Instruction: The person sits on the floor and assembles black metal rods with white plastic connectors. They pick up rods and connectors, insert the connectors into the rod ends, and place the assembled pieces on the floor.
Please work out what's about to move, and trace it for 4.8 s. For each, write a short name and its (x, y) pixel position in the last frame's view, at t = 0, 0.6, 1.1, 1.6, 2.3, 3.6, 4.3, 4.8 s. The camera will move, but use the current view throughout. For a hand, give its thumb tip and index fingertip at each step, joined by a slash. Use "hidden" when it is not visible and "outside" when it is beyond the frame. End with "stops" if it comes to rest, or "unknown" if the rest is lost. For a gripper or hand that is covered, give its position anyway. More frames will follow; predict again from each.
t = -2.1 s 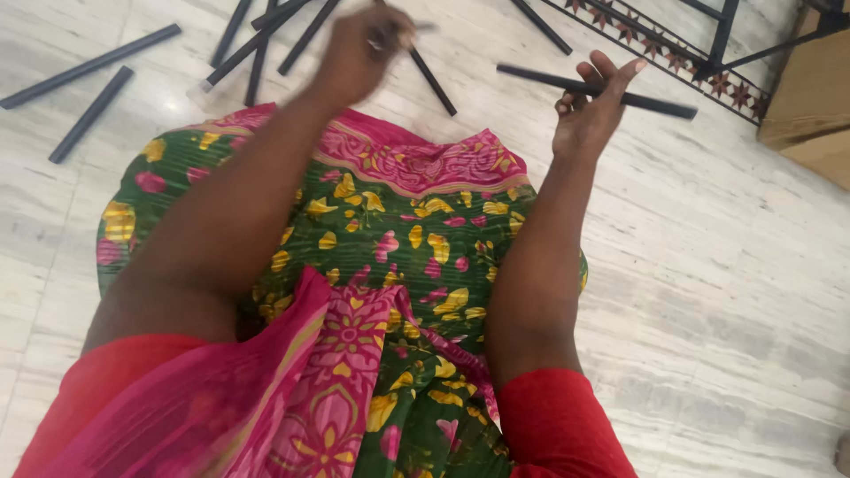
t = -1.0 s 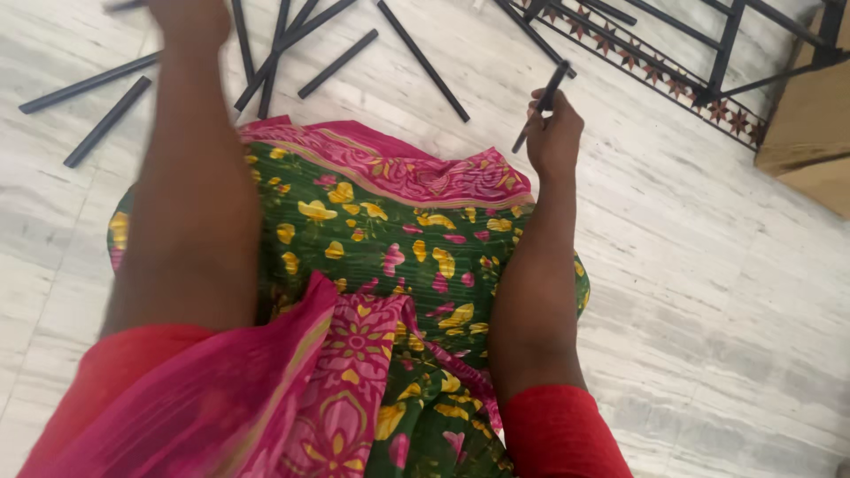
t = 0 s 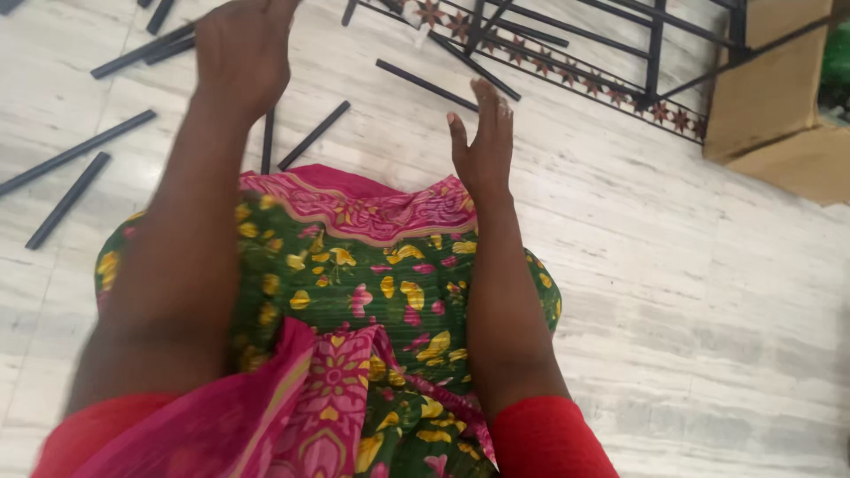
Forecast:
black rod: (418, 89) (493, 48) (423, 69) (398, 125) (402, 118) (384, 128) (336, 78) hidden
short black rod: (351, 11) (379, 29) (277, 2) (379, 109) hidden hidden hidden hidden
short black rod: hidden hidden hidden hidden hidden (574, 189) (591, 200) (584, 175)
white plastic connector: hidden outside (388, 0) (325, 61) (311, 75) hidden hidden hidden
left hand: (269, 30)/(285, 6) (351, 76)/(357, 29) (276, 40)/outside (333, 75)/(332, 40) (322, 52)/(304, 71) (357, 135)/(352, 95) (302, 113)/(313, 79) (426, 52)/(425, 55)
right hand: (452, 115)/(476, 82) (483, 103)/(478, 94) (438, 114)/(428, 116) (412, 132)/(416, 122) (418, 127)/(426, 111) (423, 123)/(424, 116) (589, 168)/(603, 172) (563, 218)/(579, 189)

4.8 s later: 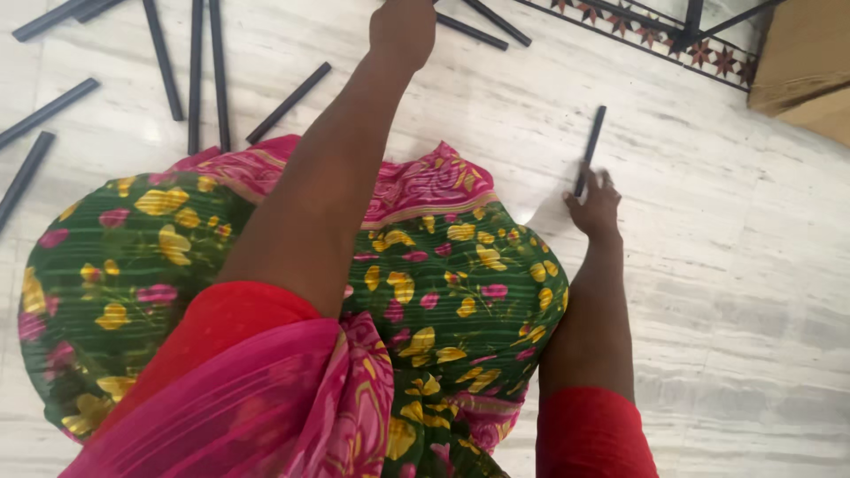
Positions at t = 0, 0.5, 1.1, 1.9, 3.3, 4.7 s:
short black rod: (590, 150) (547, 144) (534, 134) (505, 110) stops
black rod: hidden hidden (89, 227) outside hidden hidden
black rod: hidden hidden (360, 160) (393, 132) (436, 128) (422, 131)
left hand: (421, 21)/(420, 24) (221, 35)/(223, 33) (85, 233)/(104, 216) (31, 235)/outside (325, 119)/(340, 108) (310, 94)/(312, 80)
right hand: (567, 196)/(584, 165) (546, 183)/(548, 163) (410, 198)/(401, 193) (409, 183)/(395, 154) (433, 134)/(430, 115) (419, 139)/(419, 122)

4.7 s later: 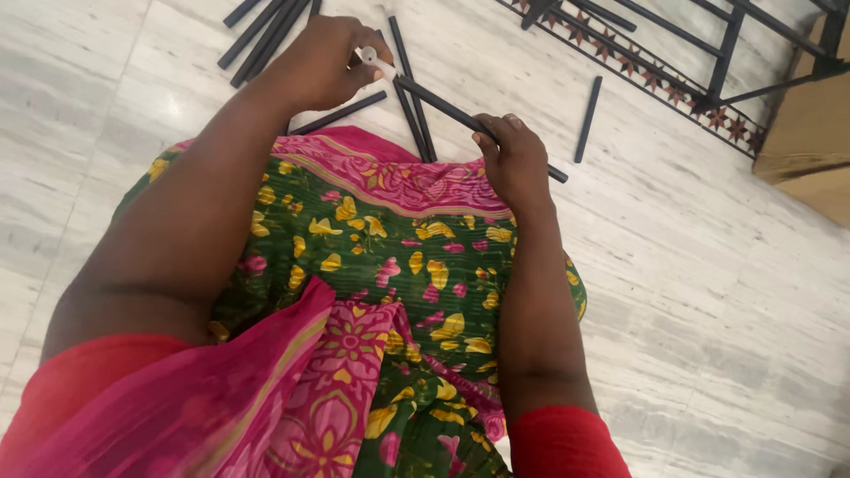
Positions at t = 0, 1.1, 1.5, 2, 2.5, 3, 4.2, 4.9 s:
black rod: (479, 127) (480, 130) (482, 130) (481, 135) (496, 132) (490, 140) (519, 62) (554, 58)
white plastic connector: (376, 62) (382, 68) (386, 64) (390, 57) (394, 57) (403, 61) (496, 118) (512, 123)
left hand: (380, 75)/(384, 61) (389, 77)/(390, 67) (400, 77)/(394, 78) (407, 61)/(394, 58) (410, 54)/(397, 58) (420, 60)/(407, 60) unknown
right hand: (476, 135)/(478, 119) (473, 133)/(475, 116) (464, 128)/(472, 115) (463, 131)/(469, 123) (457, 119)/(469, 107) (444, 128)/(454, 106) (483, 113)/(495, 110) (525, 109)/(527, 89)

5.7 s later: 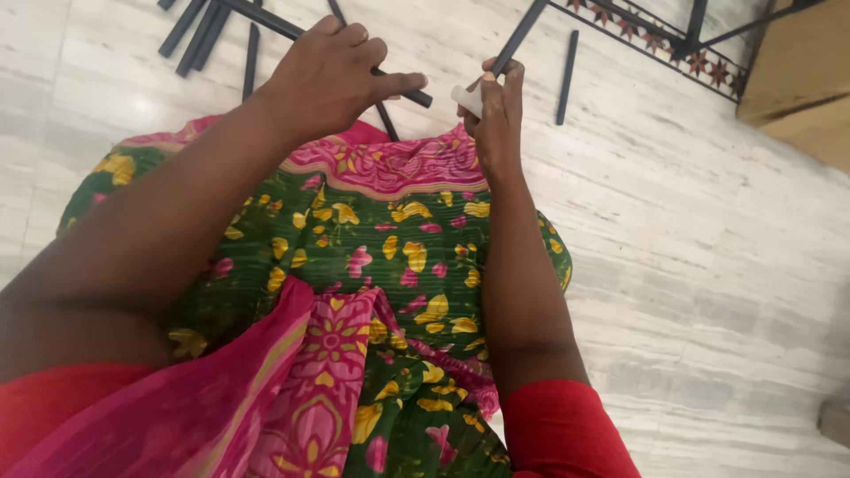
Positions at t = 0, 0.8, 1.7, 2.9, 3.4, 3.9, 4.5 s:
black rod: (319, 44) (262, 75) (288, 72) (313, 51) (362, 40) (389, 62) (420, 92)
black rod: (519, 36) (485, 40) (469, 50) (550, 11) (596, 1) (591, 4) (514, 35)
white plastic connector: (470, 100) (451, 109) (462, 119) (487, 112) (512, 111) (524, 116) (560, 142)
white plastic connector: hidden (119, 38) hidden hidden hidden (295, 8) (337, 63)
left hand: (380, 84)/(424, 82) (399, 112)/(414, 95) (419, 119)/(440, 100) (388, 62)/(417, 58) (339, 5)/outside (246, 4)/outside (296, 53)/(304, 43)
right hand: (490, 76)/(486, 65) (471, 82)/(463, 73) (462, 95)/(456, 100) (495, 79)/(490, 81) (522, 77)/(516, 76) (532, 82)/(522, 80) (515, 94)/(530, 83)

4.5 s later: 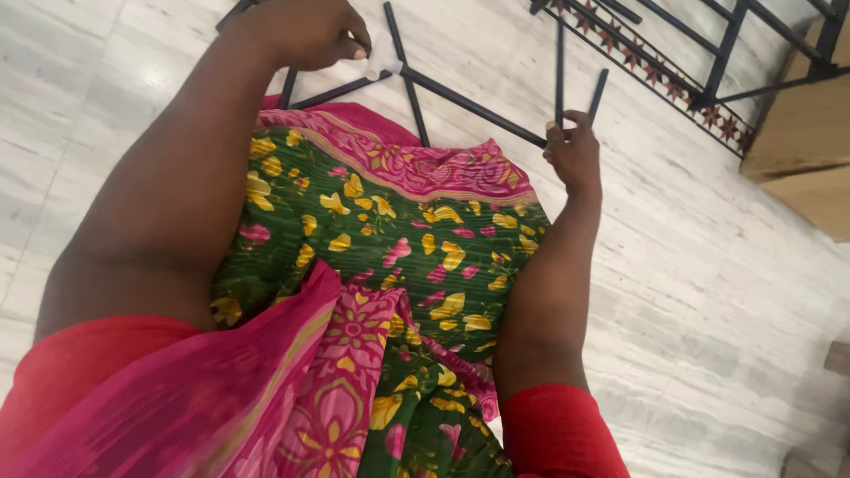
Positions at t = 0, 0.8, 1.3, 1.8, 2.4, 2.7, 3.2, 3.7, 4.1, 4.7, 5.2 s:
black rod: (474, 108) (580, 161) (554, 121) (569, 133) (486, 138) (475, 149) (465, 139) (490, 101) (447, 84) (474, 129) (508, 120)
black rod: (559, 66) (632, 164) (621, 70) (671, 71) (567, 26) (598, 53) (577, 58) (579, 28) (579, 70) (579, 136) (589, 153)
white plastic connector: (594, 174) (641, 217) (668, 114) (705, 111) (605, 54) (608, 105) (586, 106) (612, 43) (614, 58) (616, 84) (630, 103)
white plastic connector: (385, 68) (510, 103) (439, 128) (435, 152) (347, 230) (337, 210) (352, 202) (367, 194) (379, 187) (328, 187) (377, 156)
black rod: hidden hidden (406, 62) (379, 79) (467, 130) (415, 135) (390, 109) (402, 90) (449, 51) (441, 122) (433, 112)
left hand: (355, 53)/(363, 45) (297, 31)/(300, 24) (417, 83)/(421, 63) (438, 78)/(457, 65) (496, 146)/(506, 138) (473, 167)/(498, 134) (465, 162)/(483, 123) (486, 124)/(504, 83) (492, 51)/(494, 28) (479, 138)/(491, 117) (463, 138)/(450, 138)
right hand: (552, 122)/(567, 113) (507, 108)/(514, 103) (450, 134)/(449, 118) (454, 153)/(445, 131) (376, 232)/(366, 212) (632, 130)/(651, 99) (615, 110)/(587, 87) (530, 100)/(509, 86) (403, 154)/(396, 141) (607, 124)/(644, 71) (632, 95)/(652, 76)

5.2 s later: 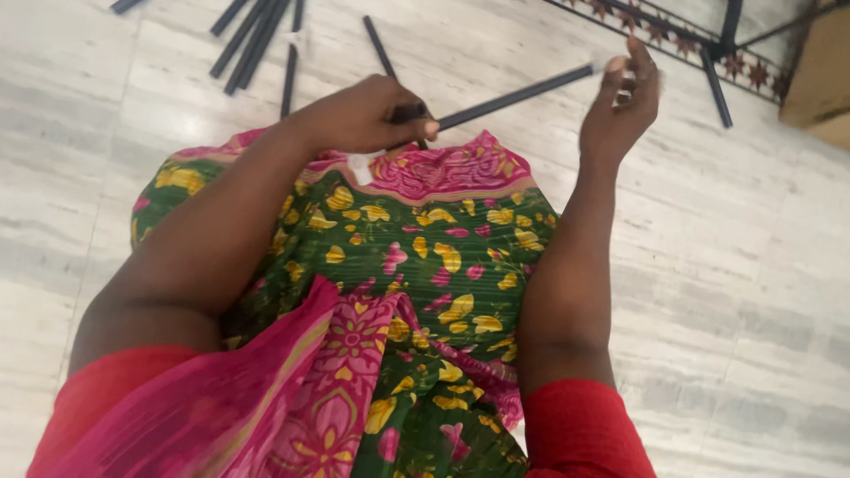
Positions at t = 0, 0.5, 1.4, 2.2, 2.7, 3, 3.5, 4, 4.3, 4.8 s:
black rod: (485, 109) (512, 111) (526, 111) (530, 118) (542, 144) (537, 121) (522, 93) (499, 93) (494, 80) (505, 88)
black rod: (570, 129) (585, 143) (594, 175) (594, 183) (599, 214) (600, 173) (587, 117) (553, 110) (550, 76) hidden
white plastic connector: (614, 69) (624, 105) (627, 142) (624, 153) (632, 181) (635, 112) (604, 35) (539, 33) (547, 34) (557, 36)
white plastic connector: (361, 166) (390, 125) (411, 76) (423, 80) (428, 104) (431, 118) (436, 141) (453, 163) (458, 166) (444, 165)
black rod: (405, 114) (394, 67) (352, 77) (344, 87) (314, 82) (321, 38) (343, 64) (367, 68) (338, 105) (311, 84)
left hand: (437, 135)/(428, 137) (432, 87)/(431, 59) (403, 63)/(413, 44) (402, 91)/(422, 58) (422, 102)/(420, 53) (411, 107)/(419, 101) (411, 129)/(420, 111) (428, 147)/(427, 135) (435, 169)/(437, 150) (419, 173)/(434, 147)
right hand: (613, 61)/(633, 37) (457, 120)/(474, 109) (477, 105)/(493, 99) (482, 107)/(494, 101) (454, 113)/(460, 109) (443, 131)/(444, 137) (446, 114)/(458, 138) (454, 122)/(468, 146) (475, 111)/(465, 141) (559, 52)/(579, 31)

